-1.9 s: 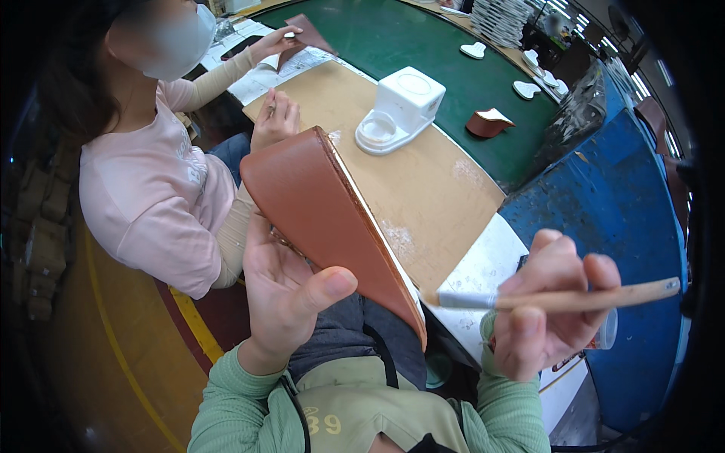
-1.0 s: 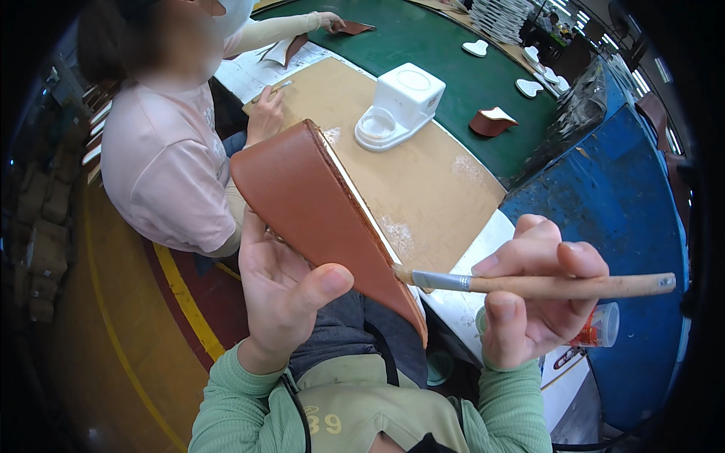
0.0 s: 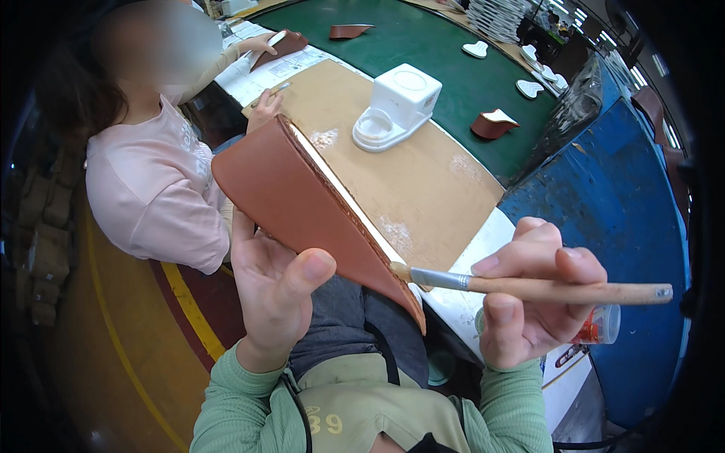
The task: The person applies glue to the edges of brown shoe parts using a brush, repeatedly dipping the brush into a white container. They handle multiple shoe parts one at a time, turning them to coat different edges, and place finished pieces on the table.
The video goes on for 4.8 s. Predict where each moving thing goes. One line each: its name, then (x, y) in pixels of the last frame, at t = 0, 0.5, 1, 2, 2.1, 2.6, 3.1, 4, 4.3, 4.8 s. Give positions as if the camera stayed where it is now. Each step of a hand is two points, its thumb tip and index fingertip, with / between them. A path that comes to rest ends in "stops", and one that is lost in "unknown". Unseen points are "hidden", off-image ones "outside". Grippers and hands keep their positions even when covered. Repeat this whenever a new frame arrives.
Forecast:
wooden-handled glue brush: (532, 290) (536, 330) (537, 343) (510, 383) (519, 382) (519, 367) (530, 380) (490, 249) stops
brown wedge shoe heel: (309, 207) (306, 208) (324, 210) (337, 209) (337, 208) (356, 209) (377, 205) (501, 81) (498, 105) (457, 82)
left hand: (324, 255)/(277, 177) (310, 246)/(268, 180) (310, 230)/(280, 178) (306, 207)/(305, 183) (306, 206)/(305, 183) (318, 205)/(318, 182) (316, 197)/(334, 181) (474, 86)/(441, 68) (485, 117)/(456, 95) (448, 96)/(421, 85)
right hand: (478, 299)/(561, 249) (472, 333)/(565, 307) (482, 358)/(578, 328) (462, 376)/(519, 402) (473, 386)/(538, 397) (472, 358)/(531, 383) (483, 372)/(541, 397) (485, 255)/(488, 242) stops

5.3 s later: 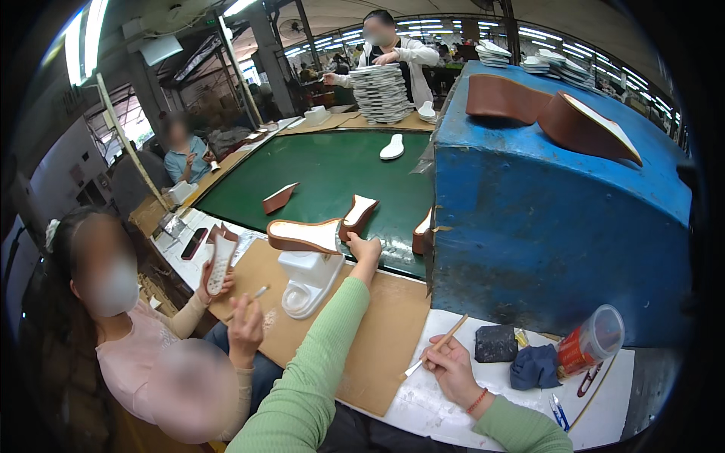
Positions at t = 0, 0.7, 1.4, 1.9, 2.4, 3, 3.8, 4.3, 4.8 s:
wooden-handled glue brush: (435, 347) (409, 398) (417, 401) (422, 373) (425, 374) (319, 270) (299, 272) (302, 264) (312, 304)
brown wedge shoe heel: (305, 236) (305, 236) (305, 236) (313, 233) (302, 308) (329, 442) (283, 422) (280, 431) (278, 445)
left hand: (373, 241)/(346, 232) (441, 348)/(450, 370) (440, 367)/(437, 369) (292, 245)/(299, 217) (302, 318)/(307, 298) (308, 449)/(351, 429) (275, 418)/(273, 381) (276, 428)/(271, 387) (280, 441)/(269, 392)
right hand: (431, 352)/(432, 342) (414, 413)/(399, 401) (423, 419)/(407, 409) (425, 384)/(411, 373) (427, 383)/(415, 372) (312, 285)/(312, 269) (298, 280)/(298, 267) (298, 275)/(301, 260) (310, 306)/(310, 280)

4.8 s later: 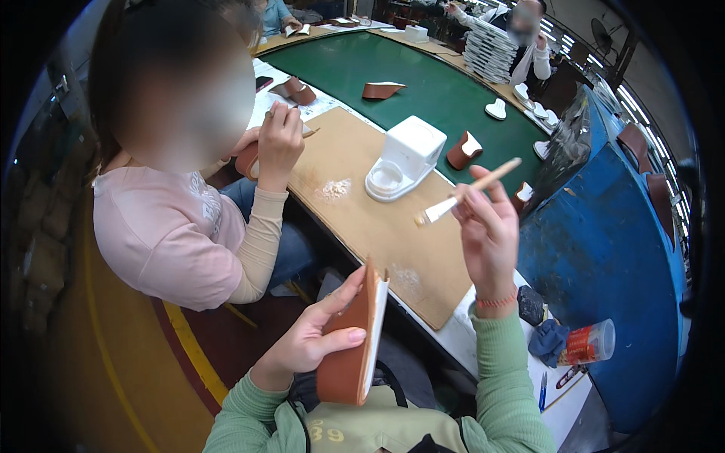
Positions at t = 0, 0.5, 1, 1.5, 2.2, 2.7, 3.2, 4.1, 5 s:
wooden-handled glue brush: (468, 191) (531, 279) (526, 258) (526, 253) (534, 262) (530, 282) (535, 277) (521, 299) (516, 266)
brown wedge shoe heel: (352, 342) (417, 366) (415, 370) (415, 371) (428, 348) (427, 339) (430, 336) (429, 327) (417, 317)
left hand: (362, 337)/(365, 271) (409, 365)/(423, 296) (397, 378)/(426, 306) (401, 380)/(428, 317) (412, 343)/(414, 272) (412, 336)/(402, 263) (413, 336)/(408, 263) (414, 330)/(398, 255) (414, 325)/(399, 248)
right hand: (474, 192)/(471, 169) (509, 296)/(540, 241) (511, 273)/(536, 220) (519, 262)/(541, 210) (497, 273)/(546, 228) (480, 289)/(538, 254) (498, 281)/(556, 240) (474, 297)/(542, 275) (477, 267)/(548, 237)

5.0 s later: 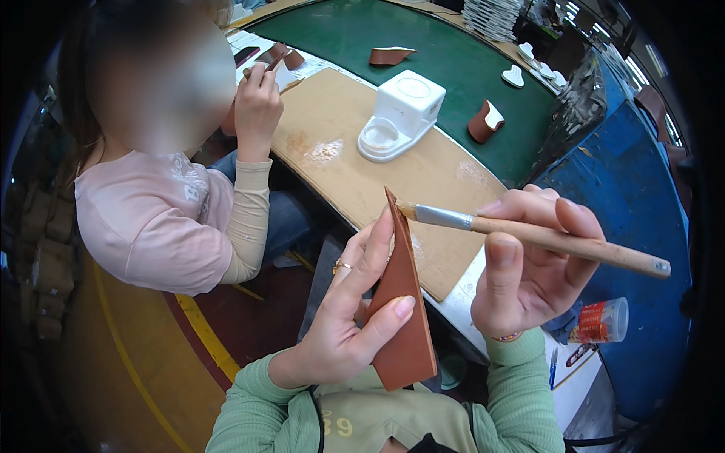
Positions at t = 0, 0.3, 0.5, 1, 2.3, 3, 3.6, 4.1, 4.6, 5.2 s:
wooden-handled glue brush: (532, 234) (529, 256) (522, 264) (521, 267) (501, 128) (420, 115) (420, 115) (462, 150) (523, 238) (542, 232)
brown wedge shoe heel: (400, 304) (397, 300) (397, 299) (392, 293) (380, 305) (374, 305) (355, 289) (348, 264) (379, 284) (393, 289)
left hand: (408, 303)/(388, 211) (403, 298)/(382, 210) (401, 295)/(374, 209) (393, 290)/(363, 204) (378, 284)/(381, 248) (376, 295)/(385, 259) (351, 283)/(355, 241) (338, 271)/(330, 206) (373, 297)/(360, 214) (391, 306)/(376, 217)
right hand: (483, 234)/(574, 198) (473, 252)/(561, 218) (474, 272)/(552, 228) (464, 268)/(539, 235) (496, 121)/(503, 118) (408, 118)/(424, 107) (405, 118)/(423, 109) (463, 158)/(476, 122) (490, 251)/(557, 175) (527, 246)/(589, 165)

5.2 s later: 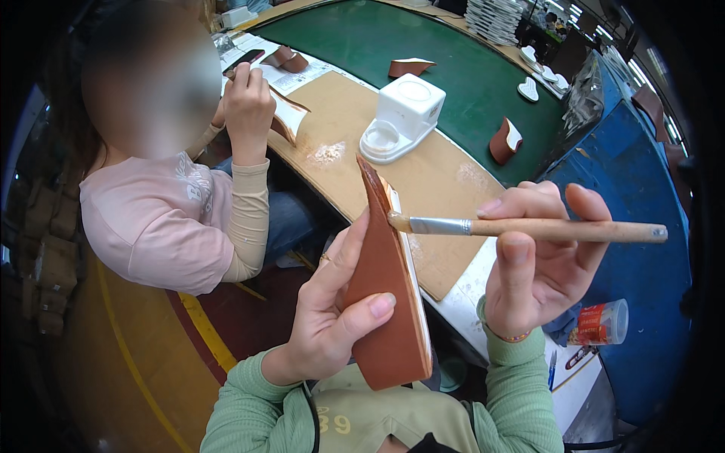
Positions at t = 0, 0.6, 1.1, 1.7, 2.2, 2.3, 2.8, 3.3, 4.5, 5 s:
wooden-handled glue brush: (528, 229) (522, 245) (523, 263) (518, 252) (520, 271) (521, 275) (521, 251) (519, 270) (510, 257) (509, 283)
brown wedge shoe heel: (387, 285) (383, 276) (379, 269) (376, 268) (371, 265) (372, 264) (376, 266) (371, 263) (365, 258) (350, 249)
left hand: (385, 302)/(372, 216) (382, 292)/(363, 202) (377, 288)/(354, 202) (372, 287)/(348, 204) (368, 281)/(341, 196) (366, 280)/(340, 196) (372, 285)/(345, 204) (368, 281)/(339, 199) (361, 273)/(331, 196) (344, 262)/(313, 183)
right hand: (512, 242)/(575, 163) (480, 257)/(564, 197) (481, 276)/(557, 221) (492, 271)/(557, 190) (475, 283)/(553, 232) (474, 287)/(555, 236) (484, 266)/(564, 206) (473, 282)/(551, 231) (482, 279)/(551, 201) (464, 293)/(541, 245)

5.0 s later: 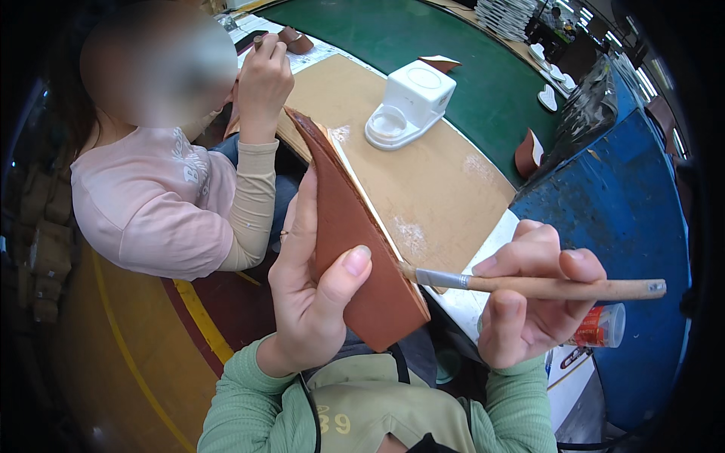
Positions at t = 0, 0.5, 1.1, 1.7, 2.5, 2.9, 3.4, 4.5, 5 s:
wooden-handled glue brush: (532, 288) (534, 305) (537, 268) (542, 304) (550, 215) (430, 100) (414, 99) (479, 128) (587, 242)
brown wedge shoe heel: (361, 241) (354, 237) (360, 237) (350, 233) (357, 238) (357, 245) (354, 237) (346, 234) (399, 236)
left hand: (355, 256)/(322, 168) (348, 252)/(304, 157) (348, 241)/(314, 160) (333, 227)/(305, 160) (335, 213)/(333, 169) (335, 222)/(360, 206) (331, 218)/(346, 207) (367, 274)/(321, 207) (413, 294)/(375, 249)
right hand: (484, 294)/(567, 251) (488, 320)/(565, 269) (488, 280)/(569, 230) (492, 323)/(569, 268) (517, 219)/(562, 173) (417, 106)/(429, 93) (402, 108)/(412, 97) (480, 126)/(481, 104) (582, 256)/(614, 184)

